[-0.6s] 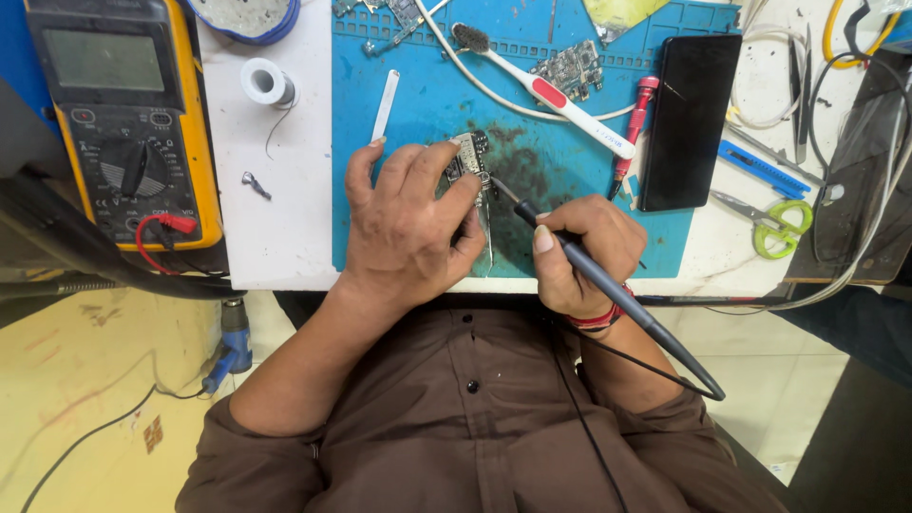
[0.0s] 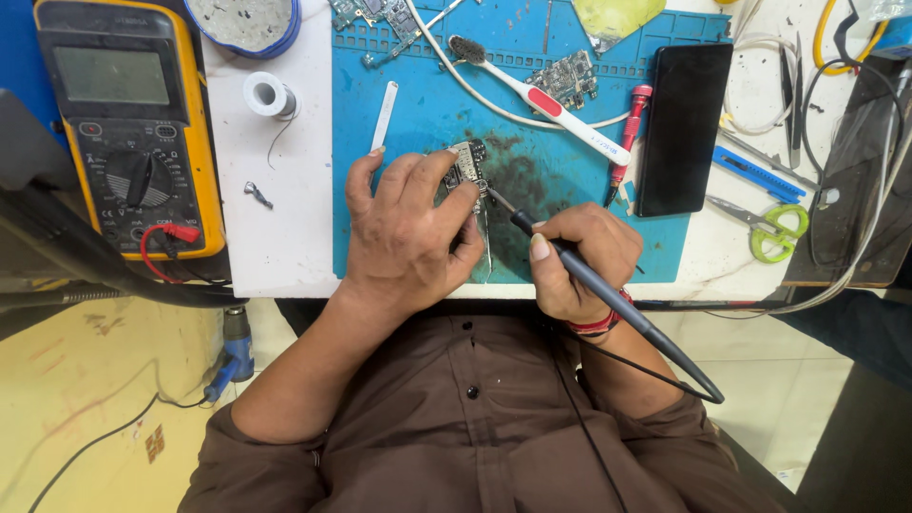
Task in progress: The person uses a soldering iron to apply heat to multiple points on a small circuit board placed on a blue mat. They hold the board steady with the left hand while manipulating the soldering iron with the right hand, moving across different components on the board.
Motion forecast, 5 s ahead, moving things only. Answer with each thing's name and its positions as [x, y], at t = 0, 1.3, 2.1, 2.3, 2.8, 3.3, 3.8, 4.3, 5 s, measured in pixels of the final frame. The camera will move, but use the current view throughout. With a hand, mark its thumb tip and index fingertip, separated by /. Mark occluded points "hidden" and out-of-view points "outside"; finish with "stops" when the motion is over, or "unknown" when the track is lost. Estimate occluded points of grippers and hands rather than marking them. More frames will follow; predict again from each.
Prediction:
dark gray soldering iron: [581, 269] [582, 269] [583, 269] [583, 269] [595, 252] [591, 257] stops
right hand: [534, 233]/[546, 229] [535, 232]/[546, 229] [537, 231]/[547, 230] [535, 230]/[549, 230] [553, 222]/[573, 203] [549, 221]/[555, 219] stops

